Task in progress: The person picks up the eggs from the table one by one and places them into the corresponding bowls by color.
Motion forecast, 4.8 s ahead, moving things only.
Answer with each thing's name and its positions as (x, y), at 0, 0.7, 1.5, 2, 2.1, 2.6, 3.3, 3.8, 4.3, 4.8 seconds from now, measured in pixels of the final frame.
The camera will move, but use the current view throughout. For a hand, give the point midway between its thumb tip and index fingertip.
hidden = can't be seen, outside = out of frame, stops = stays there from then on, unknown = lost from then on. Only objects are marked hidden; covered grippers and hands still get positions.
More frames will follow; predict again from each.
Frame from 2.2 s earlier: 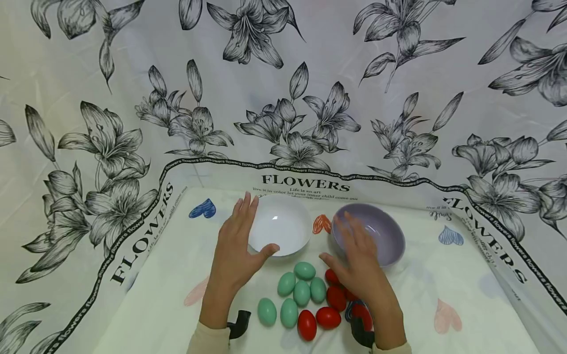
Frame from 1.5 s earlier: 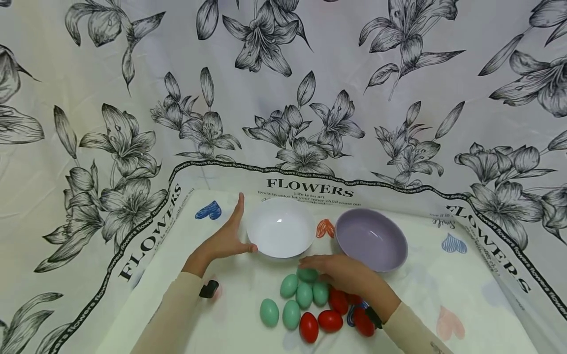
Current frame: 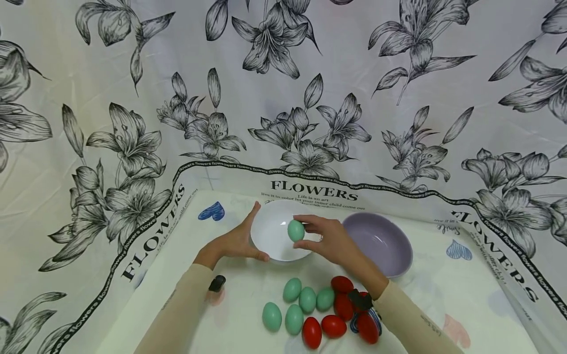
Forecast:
mint green egg: (296, 230) (272, 225) (272, 227) (281, 232) (284, 232) (291, 242) stops
mint green egg: (307, 300) (307, 300) (307, 300) (307, 300) (307, 300) (307, 300) (307, 300) (309, 298) (308, 297) (310, 264)
right hand: (288, 235) (262, 224) (263, 229) (269, 229) (272, 228) (292, 226) (303, 295) (301, 300) (301, 300) (302, 267)

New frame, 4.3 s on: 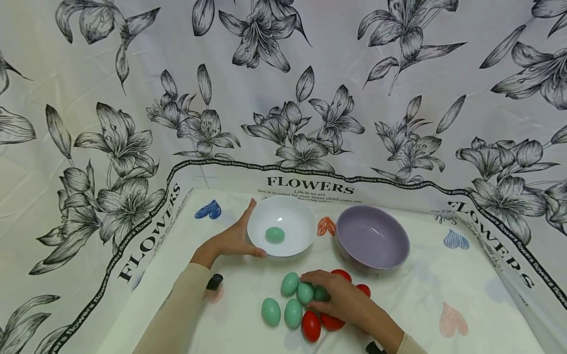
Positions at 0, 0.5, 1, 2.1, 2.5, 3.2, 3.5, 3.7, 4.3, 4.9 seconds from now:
mint green egg: (305, 292) (305, 259) (290, 217) (274, 217) (275, 221) (289, 237) stops
right hand: (298, 295) (298, 262) (283, 219) (267, 219) (267, 222) (283, 211) (296, 231) (300, 256) (310, 289) (310, 296)

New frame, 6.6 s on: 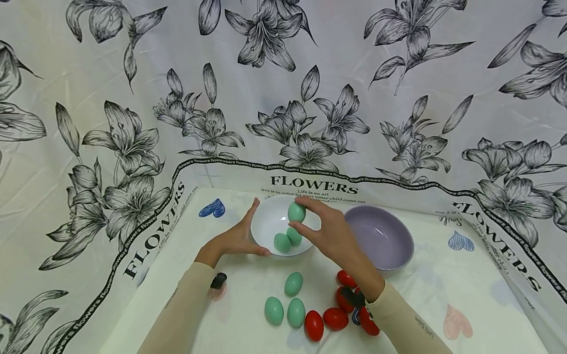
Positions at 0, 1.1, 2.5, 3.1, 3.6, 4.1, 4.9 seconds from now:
mint green egg: (297, 212) (270, 234) (273, 238) stops
right hand: (287, 214) (258, 235) (287, 226) (316, 240) (307, 268) (285, 280) (284, 283)

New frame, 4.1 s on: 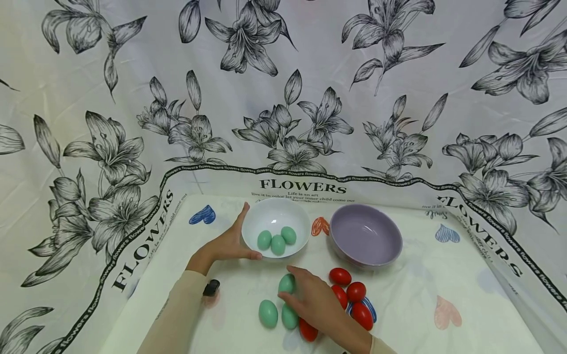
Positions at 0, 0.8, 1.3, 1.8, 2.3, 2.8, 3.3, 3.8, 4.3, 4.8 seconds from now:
mint green egg: (286, 285) (287, 283) (288, 251) (273, 215) (265, 214) (264, 221) (262, 223) (269, 227) stops
right hand: (277, 282) (276, 285) (279, 253) (265, 215) (256, 214) (255, 220) (254, 222) (257, 215) (289, 208) (292, 261)

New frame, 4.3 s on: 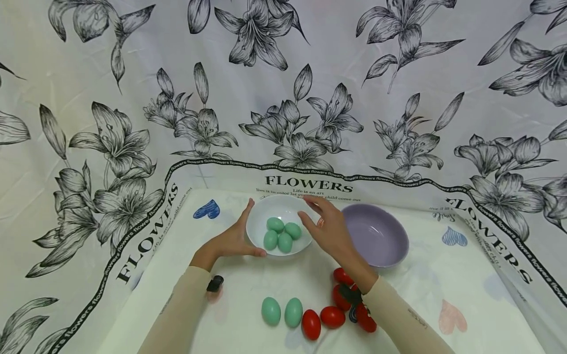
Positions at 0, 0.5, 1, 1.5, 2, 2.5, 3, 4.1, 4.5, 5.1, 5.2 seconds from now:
mint green egg: (293, 312) (293, 312) (293, 312) (293, 312) (292, 312) (300, 258) (292, 207) (287, 215) (284, 219) stops
right hand: (296, 206) (298, 261) (287, 311) (283, 319) (281, 317) (290, 262) (284, 209) (277, 214) (275, 221) (280, 212) (281, 211)

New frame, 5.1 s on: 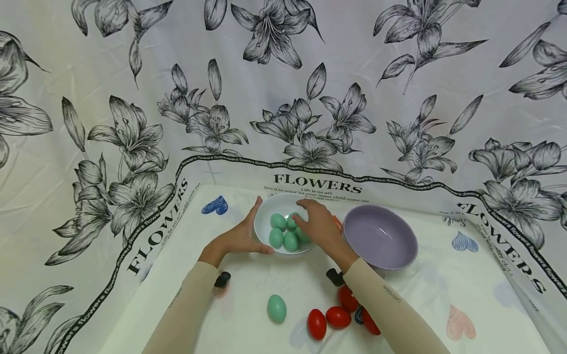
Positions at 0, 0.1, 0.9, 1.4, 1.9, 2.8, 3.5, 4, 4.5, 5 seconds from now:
mint green egg: (276, 309) (276, 309) (276, 309) (276, 309) (276, 309) (277, 307) (293, 228) (278, 205) (265, 219) (266, 227)
right hand: (288, 210) (290, 209) (320, 248) (288, 299) (266, 312) (266, 311) (285, 233) (272, 206) (255, 218) (255, 227)

